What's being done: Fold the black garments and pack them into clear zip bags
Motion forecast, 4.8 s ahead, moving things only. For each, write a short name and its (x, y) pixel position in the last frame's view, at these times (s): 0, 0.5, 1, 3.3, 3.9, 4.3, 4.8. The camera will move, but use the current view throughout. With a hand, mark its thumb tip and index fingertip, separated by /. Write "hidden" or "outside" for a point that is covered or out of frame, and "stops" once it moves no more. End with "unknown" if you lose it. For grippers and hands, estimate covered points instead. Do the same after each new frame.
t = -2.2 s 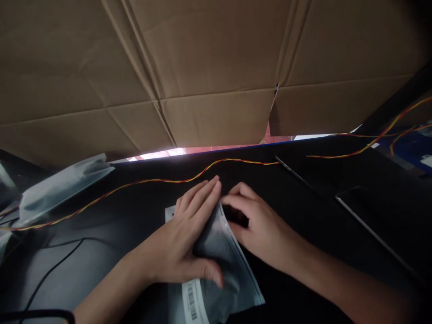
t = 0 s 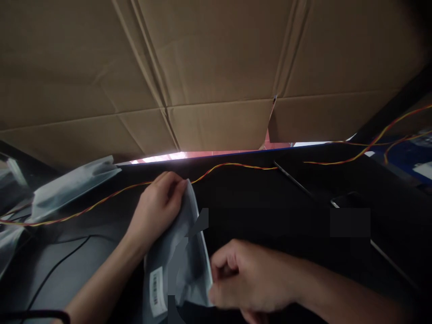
clear zip bag with barcode label: (179, 259) (129, 270) (55, 285) (183, 256) (206, 210) (214, 216) (204, 218)
black garment: (181, 257) (131, 268) (59, 284) (185, 254) (208, 214) (216, 219) (220, 228)
right hand: (211, 298)/(222, 291) (220, 217)/(242, 233) (228, 210)/(244, 225) (224, 219)/(225, 190) (223, 235)/(219, 231) (231, 243)/(214, 252) (239, 199)/(232, 202)

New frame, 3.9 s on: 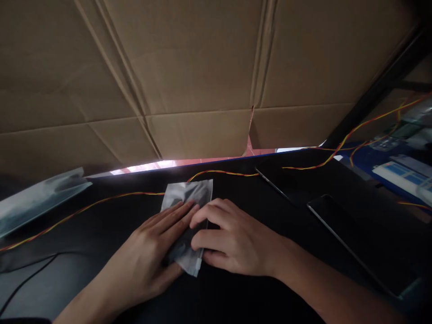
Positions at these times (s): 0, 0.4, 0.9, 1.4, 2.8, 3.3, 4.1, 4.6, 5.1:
clear zip bag with barcode label: (184, 225) (190, 231) (177, 235) (189, 236) (128, 259) (104, 263) (20, 275) stops
black garment: (185, 229) (191, 235) (193, 245) (228, 232) (226, 224) (221, 233) (209, 218) (206, 220) (205, 216)
left hand: (186, 250)/(201, 211) (166, 265)/(181, 261) unknown
right hand: (199, 252)/(194, 248) (199, 264)/(183, 276) (213, 213)/(207, 216) (229, 196)/(226, 198) (235, 203)/(237, 209) (208, 236)/(216, 220) (246, 190)/(237, 173) (239, 191)/(224, 184) (243, 194)/(236, 199)

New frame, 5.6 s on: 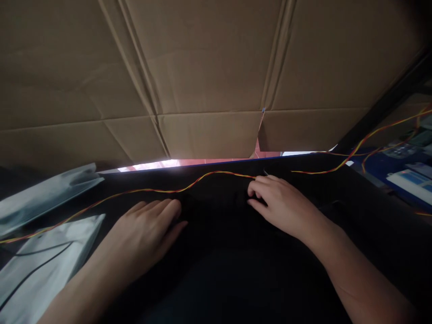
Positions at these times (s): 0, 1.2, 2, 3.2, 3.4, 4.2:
black garment: (216, 221) (213, 243) (206, 249) (210, 258) (210, 261) (210, 238)
left hand: (183, 224)/(173, 229) (183, 232)/(167, 247) (175, 240)/(183, 236) unknown
right hand: (251, 200)/(256, 207) (239, 296)/(271, 299) (234, 232)/(227, 230) (270, 294)/(265, 292) (248, 263)/(248, 264) (246, 189)/(245, 180)

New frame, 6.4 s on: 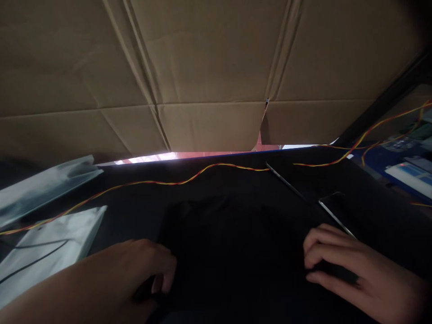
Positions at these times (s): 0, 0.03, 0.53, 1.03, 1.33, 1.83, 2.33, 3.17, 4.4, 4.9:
clear zip bag with barcode label: (49, 248) (49, 248) (49, 248) (49, 248) (49, 248) (49, 248) (49, 248) (49, 248) (142, 253) (210, 241)
black garment: (233, 250) (233, 251) (229, 231) (239, 232) (238, 231) (236, 232) (238, 226) (225, 234) (221, 234) (233, 230)
right hand: (306, 273)/(312, 281) (306, 272)/(314, 280) (289, 222)/(294, 224) (306, 230)/(316, 227) (307, 218)/(302, 208) (318, 210)/(312, 203) (276, 218)/(285, 220) (250, 216)/(238, 215) (229, 217)/(222, 218) (224, 223)/(218, 226)

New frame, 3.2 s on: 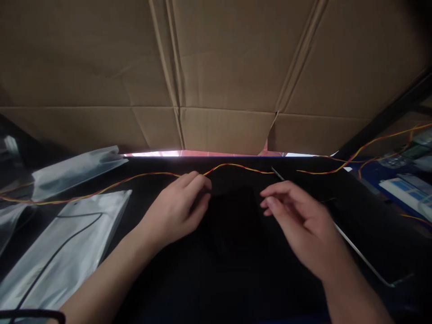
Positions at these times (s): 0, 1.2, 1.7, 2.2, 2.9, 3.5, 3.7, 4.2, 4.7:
clear zip bag with barcode label: (69, 250) (165, 225) (218, 217) (207, 236) (176, 233) (202, 231) (204, 232) (207, 227) (216, 220)
black garment: (235, 221) (231, 220) (242, 218) (242, 218) (238, 221) (231, 224) (234, 222) (226, 222) (223, 222)
left hand: (207, 197)/(211, 195) (188, 233)/(190, 227) (229, 217)/(233, 221) (204, 222)/(195, 225) (191, 198)/(172, 210) (224, 208)/(214, 220) (225, 210)/(217, 218) (227, 209)/(222, 215) (237, 220)/(237, 206)
right hand: (262, 200)/(254, 198) (243, 203)/(237, 203) (238, 208)/(235, 208) (239, 220)/(236, 224) (236, 233)/(221, 213) (226, 266)/(210, 241) (231, 262)/(215, 233) (236, 213)/(232, 204) (234, 207)/(231, 195)

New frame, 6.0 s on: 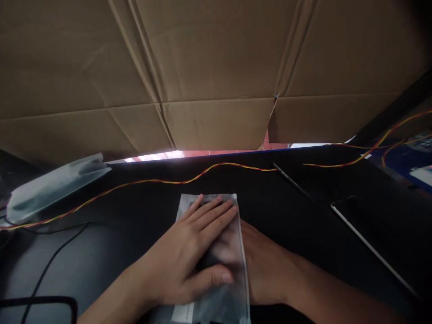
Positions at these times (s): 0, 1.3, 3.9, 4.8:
clear zip bag with barcode label: (209, 261) (205, 257) (31, 280) (31, 280)
black garment: (211, 252) (207, 251) (34, 279) (34, 279)
left hand: (235, 286)/(240, 209) (220, 255)/(221, 196) (204, 299)/(214, 261) (220, 231)/(220, 195)
right hand: (199, 284)/(188, 257) (223, 244)/(218, 230) (229, 222)/(247, 238) (224, 230)/(225, 195)

